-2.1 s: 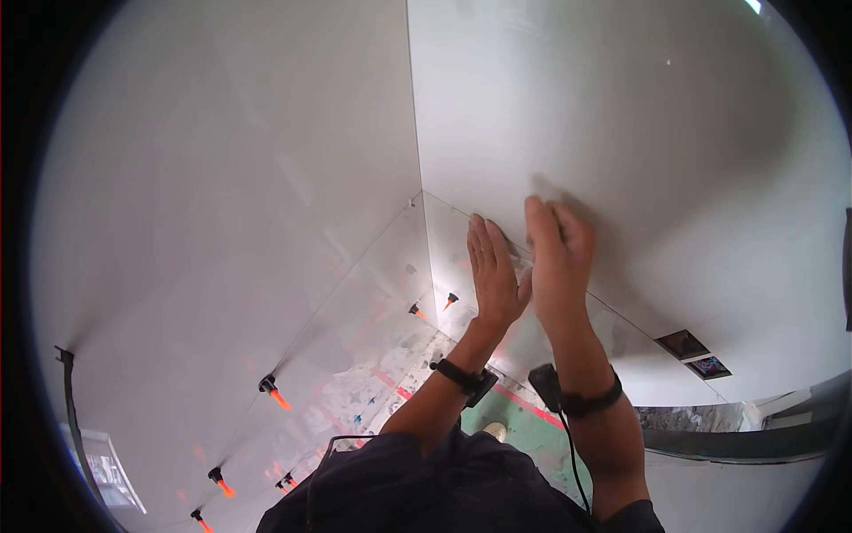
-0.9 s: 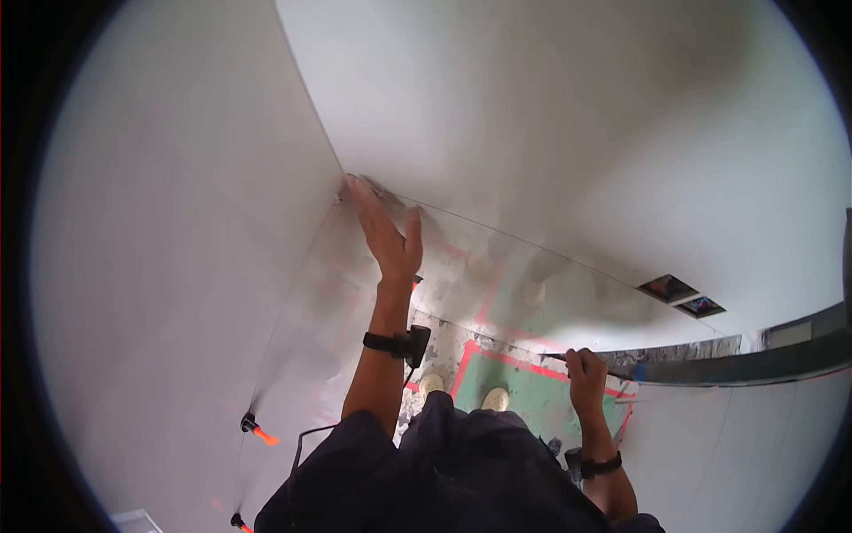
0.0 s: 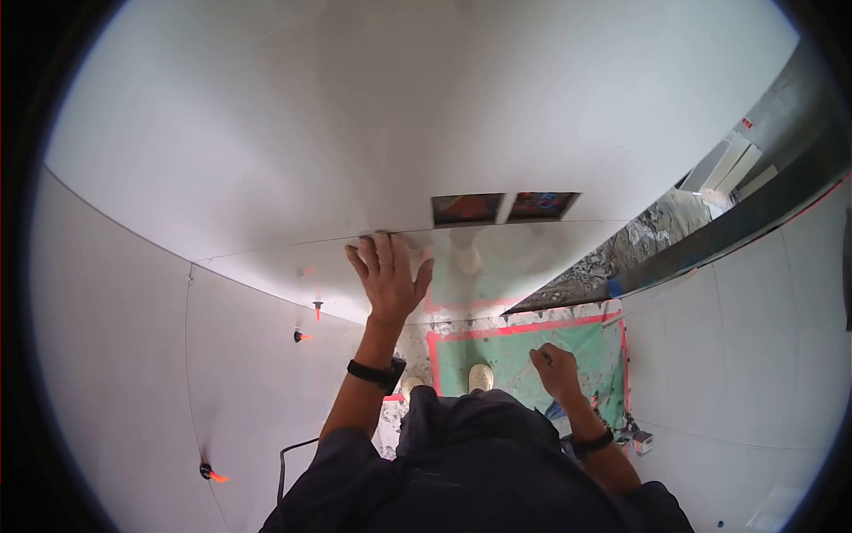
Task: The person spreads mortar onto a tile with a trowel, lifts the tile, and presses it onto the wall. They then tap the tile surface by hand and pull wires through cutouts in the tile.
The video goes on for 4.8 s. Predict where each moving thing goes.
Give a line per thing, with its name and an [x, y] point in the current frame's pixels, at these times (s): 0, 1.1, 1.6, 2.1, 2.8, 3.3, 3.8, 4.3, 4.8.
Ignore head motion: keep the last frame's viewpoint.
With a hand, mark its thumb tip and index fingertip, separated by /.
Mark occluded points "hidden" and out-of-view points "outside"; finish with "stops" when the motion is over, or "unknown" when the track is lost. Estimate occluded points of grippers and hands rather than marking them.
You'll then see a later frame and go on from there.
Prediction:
small dark pen-like tool: [546, 356] hidden [563, 333] [539, 209] [543, 209] hidden hidden hidden hidden
left hand: [428, 259]/[389, 232] [495, 301]/[482, 263] [508, 298]/[482, 246] [435, 389]/[430, 369] [439, 394]/[437, 378] [426, 405]/[425, 390] [436, 406]/[435, 391] stops
right hand: [532, 354]/[540, 360] [577, 405]/[576, 404] [548, 325]/[558, 312] [529, 209]/[536, 208] [524, 200]/[534, 208] [523, 188]/[527, 204] [528, 186]/[531, 200] [521, 250]/[533, 214] [534, 237]/[527, 197]

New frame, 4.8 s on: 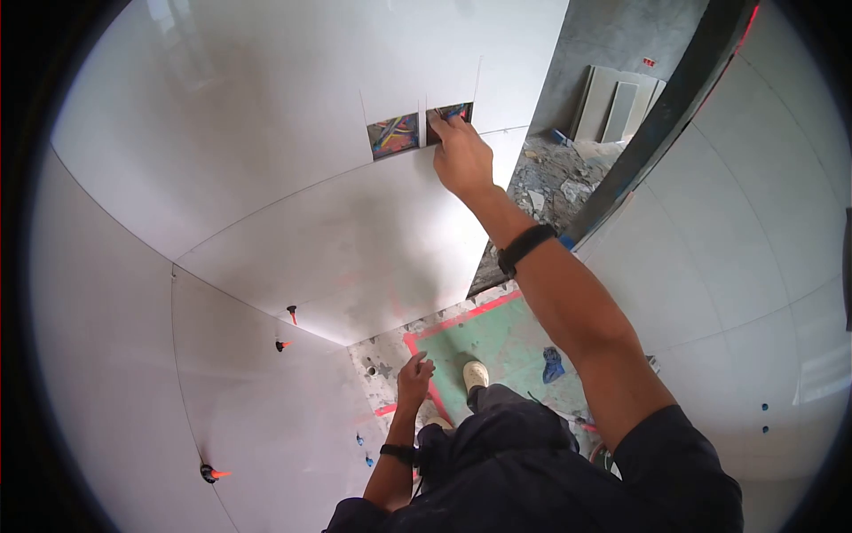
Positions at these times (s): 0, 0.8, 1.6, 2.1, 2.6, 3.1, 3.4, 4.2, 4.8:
left hand: [428, 362]/[425, 353] [404, 364]/[396, 358] [400, 348]/[394, 343] [387, 363]/[380, 360] [387, 367]/[380, 360] [353, 244]/[378, 235] [375, 244]/[394, 242] [359, 302]/[369, 301] [372, 288]/[380, 286]
right hand: [447, 142]/[433, 117] [399, 181]/[395, 155] [362, 174]/[375, 145] [357, 173]/[375, 136] [361, 167]/[367, 136] [386, 251]/[374, 232] [425, 255]/[420, 229] [358, 171]/[369, 143] [417, 177]/[423, 152]

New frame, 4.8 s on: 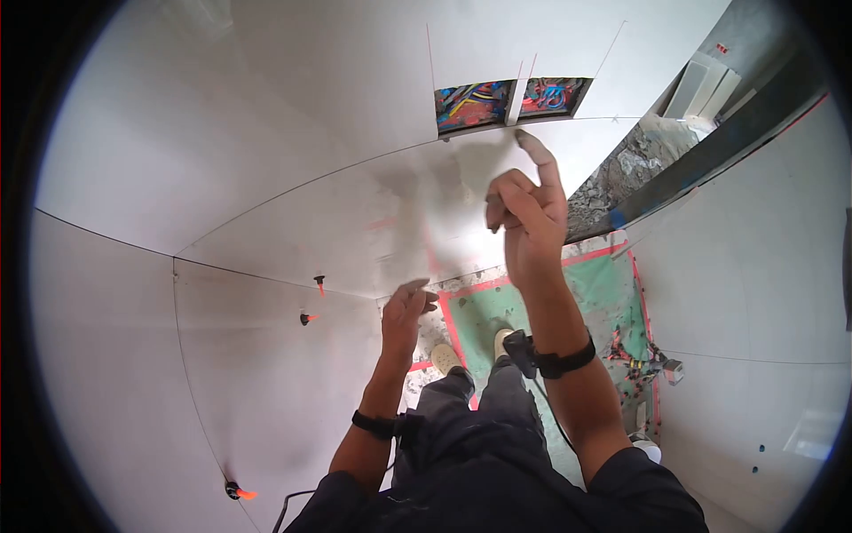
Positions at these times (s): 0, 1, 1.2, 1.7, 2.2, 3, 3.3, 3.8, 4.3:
left hand: [418, 289]/[427, 283] [512, 168]/[485, 128] [514, 171]/[484, 131] [560, 292]/[564, 273] [582, 435]/[586, 422] [567, 467]/[564, 456] [575, 477]/[573, 468] [575, 443]/[575, 428] [486, 287]/[485, 265]
right hand: [507, 181]/[516, 137] [535, 172]/[528, 122] [542, 182]/[531, 131] [608, 421]/[613, 411] outside [551, 508]/[546, 510] [560, 514]/[558, 512] [658, 482]/[664, 468] [586, 276]/[584, 214]

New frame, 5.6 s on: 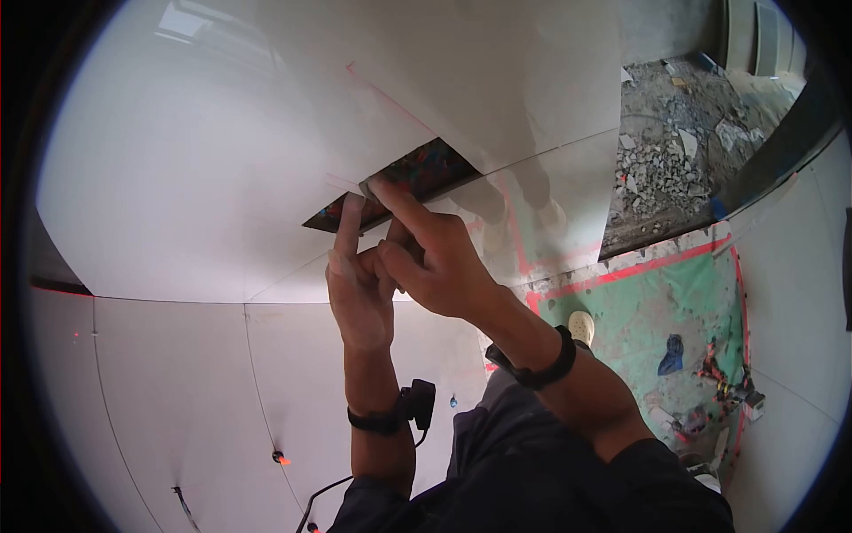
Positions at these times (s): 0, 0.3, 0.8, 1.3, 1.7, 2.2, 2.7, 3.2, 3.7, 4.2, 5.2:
left hand: [329, 243]/[349, 199] [332, 258]/[370, 195] [338, 255]/[362, 212] [347, 291]/[385, 239] [352, 284]/[387, 237] [376, 300]/[408, 270] [391, 331]/[410, 312] [394, 342]/[409, 323] [402, 354]/[415, 336] [405, 354]/[417, 337] [453, 363]/[464, 349]
right hand: [392, 246]/[377, 178] [420, 251]/[408, 188] [406, 240]/[388, 175] [418, 254]/[417, 186] [411, 261]/[418, 194] [397, 238]/[415, 157] [386, 240]/[406, 162] [381, 248]/[400, 172] [338, 266]/[376, 183] [402, 250]/[429, 197] [477, 351]/[485, 311]

